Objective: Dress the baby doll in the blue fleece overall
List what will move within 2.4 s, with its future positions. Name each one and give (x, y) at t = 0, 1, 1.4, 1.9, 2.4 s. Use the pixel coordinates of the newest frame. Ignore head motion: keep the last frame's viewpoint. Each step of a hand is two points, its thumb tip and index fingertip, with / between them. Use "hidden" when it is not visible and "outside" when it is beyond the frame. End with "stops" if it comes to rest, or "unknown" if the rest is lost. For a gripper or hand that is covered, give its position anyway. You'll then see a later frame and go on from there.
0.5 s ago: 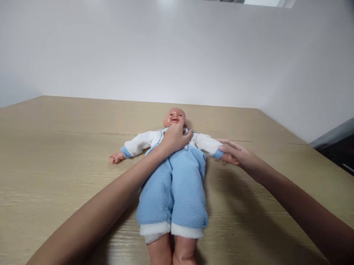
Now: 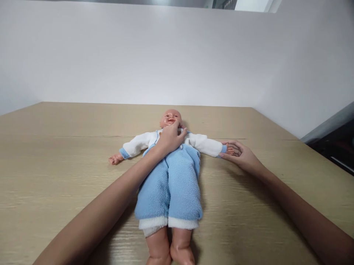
left hand: (187, 129)/(184, 130) (147, 146)/(146, 154) (148, 145)/(147, 151) (149, 145)/(147, 141) (202, 149)/(201, 136)
right hand: (221, 155)/(223, 144) (192, 148)/(191, 154) (199, 143)/(198, 145) (203, 153)/(201, 145) (214, 157)/(216, 145)

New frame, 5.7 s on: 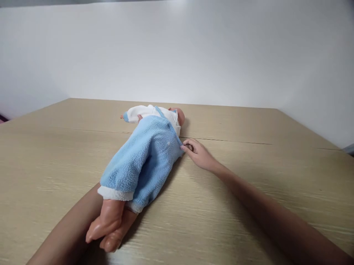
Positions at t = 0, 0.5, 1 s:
baby doll in blue fleece overall: (148, 151) (161, 151) (174, 151)
right hand: (181, 147)/(182, 150) (201, 165)/(202, 161) (211, 164)/(212, 161)

